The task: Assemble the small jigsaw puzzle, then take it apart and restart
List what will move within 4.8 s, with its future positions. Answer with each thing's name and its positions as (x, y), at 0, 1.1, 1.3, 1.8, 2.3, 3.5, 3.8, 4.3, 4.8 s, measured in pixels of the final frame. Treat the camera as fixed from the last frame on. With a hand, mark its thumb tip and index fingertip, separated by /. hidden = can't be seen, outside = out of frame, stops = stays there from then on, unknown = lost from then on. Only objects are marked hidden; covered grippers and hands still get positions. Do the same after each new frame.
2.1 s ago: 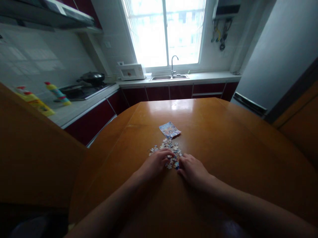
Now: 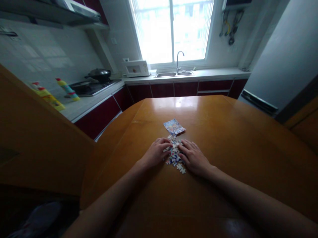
puzzle reference picture sheet: (174, 127) (174, 127) (174, 127) (174, 127) (174, 127) (174, 127) (173, 128) (172, 120) (153, 133)
pile of small jigsaw pieces: (175, 154) (174, 154) (173, 154) (171, 153) (170, 153) (172, 151) (167, 151) (143, 150) (148, 152)
left hand: (170, 151)/(173, 148) (171, 146)/(175, 139) (171, 145)/(174, 140) (164, 141)/(166, 139) (163, 143)/(166, 144) (192, 163)/(194, 150) (191, 153)/(193, 148) (164, 144)/(167, 138) (131, 139)/(133, 136)
right hand: (180, 155)/(177, 146) (176, 155)/(174, 146) (176, 156)/(174, 146) (176, 155)/(174, 147) (176, 159)/(172, 150) (194, 133)/(188, 133) (184, 135)/(178, 132) (177, 135)/(175, 128) (168, 143)/(165, 141)

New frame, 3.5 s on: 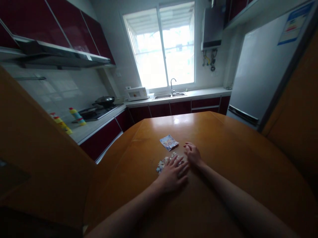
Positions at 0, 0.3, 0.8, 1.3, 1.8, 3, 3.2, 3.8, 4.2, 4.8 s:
puzzle reference picture sheet: (169, 142) (168, 143) (167, 136) (151, 149) (151, 149) (151, 149) (151, 149) (181, 138) (223, 143) (220, 145)
pile of small jigsaw pieces: (167, 163) (163, 164) (143, 165) (147, 167) (150, 165) (182, 177) (180, 178) (186, 176) (190, 177) (196, 179)
left hand: (185, 174)/(187, 162) (185, 166)/(187, 161) (161, 159)/(164, 153) (132, 156)/(134, 153) (142, 154)/(143, 151) (155, 163)/(155, 158) (171, 175)/(169, 165) (179, 161)/(179, 157) (190, 171)/(190, 162) (198, 169)/(200, 163)
right hand: (186, 147)/(182, 147) (178, 149)/(174, 147) (172, 149)/(170, 143) (164, 157)/(162, 156) (197, 154)/(198, 148) (186, 161)/(182, 156) (182, 159)/(178, 156) (189, 145)/(187, 141) (233, 154)/(229, 150) (218, 151)/(217, 145)

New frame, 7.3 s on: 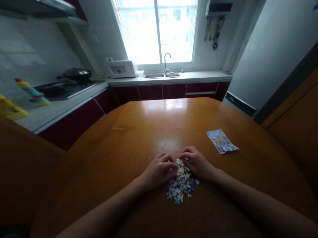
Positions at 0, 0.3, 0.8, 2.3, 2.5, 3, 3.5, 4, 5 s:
left hand: (177, 176)/(178, 171) (176, 170)/(174, 170) (166, 153)/(166, 157) (161, 146)/(160, 149) (159, 146)/(157, 149) (160, 150)/(160, 151) (161, 151)/(164, 151) (162, 151)/(164, 150) (161, 151)/(161, 154)
right hand: (183, 160)/(180, 161) (185, 160)/(184, 161) (191, 150)/(190, 152) (192, 145)/(194, 148) (192, 146)/(193, 149) (195, 139)/(194, 148) (194, 140)/(193, 147) (194, 141)/(193, 148) (192, 158)/(193, 159)

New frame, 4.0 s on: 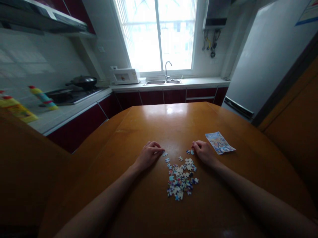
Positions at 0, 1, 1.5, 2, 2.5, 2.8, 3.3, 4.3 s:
left hand: (163, 152)/(165, 152) (163, 151)/(162, 155) (187, 161)/(188, 160) (175, 154)/(178, 155) (173, 170)/(175, 170) (174, 178)/(178, 177) (175, 171)/(174, 172) (179, 178)/(182, 175)
right hand: (193, 142)/(193, 149) (191, 158)/(192, 159) (196, 145)/(196, 148) (201, 150)/(199, 153) (200, 147)/(195, 147) (196, 169)/(193, 171) (192, 167)/(190, 172) (182, 172)/(179, 173)

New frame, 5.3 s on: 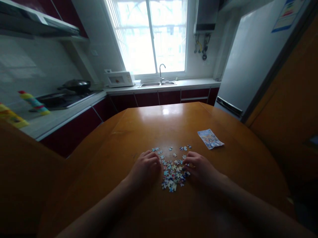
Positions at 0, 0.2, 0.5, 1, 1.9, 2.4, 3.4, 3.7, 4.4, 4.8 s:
left hand: (161, 164)/(160, 167) (161, 167)/(160, 169) (170, 178)/(170, 177) (174, 179)/(181, 168) (173, 178)/(178, 169) (169, 166)/(170, 169) (176, 197)/(180, 188) (175, 197)/(177, 191) (180, 197)/(178, 192) (173, 187)/(175, 180)
right hand: (186, 167)/(184, 168) (180, 177)/(175, 177) (180, 170)/(178, 172) (196, 164)/(195, 168) (181, 165)/(175, 165) (177, 160)/(178, 164) (179, 159)/(177, 159) (178, 161)/(177, 160) (182, 163)/(180, 166) (179, 183)/(175, 182)

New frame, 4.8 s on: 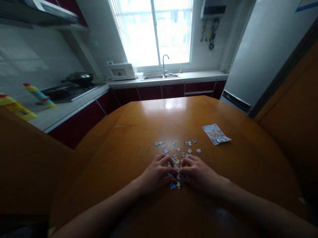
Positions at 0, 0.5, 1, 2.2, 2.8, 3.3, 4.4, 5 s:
left hand: (177, 181)/(178, 175) (171, 177)/(166, 175) (176, 178)/(177, 174) (172, 179)/(171, 178) (168, 171)/(165, 173) (172, 173)/(177, 169) (184, 215)/(196, 184) (187, 212)/(197, 182)
right hand: (183, 177)/(179, 176) (191, 192)/(189, 189) (183, 182)/(181, 179) (182, 173)/(183, 176) (189, 161)/(188, 163) (191, 168)/(190, 170) (200, 168)/(198, 169) (190, 162)/(188, 164)

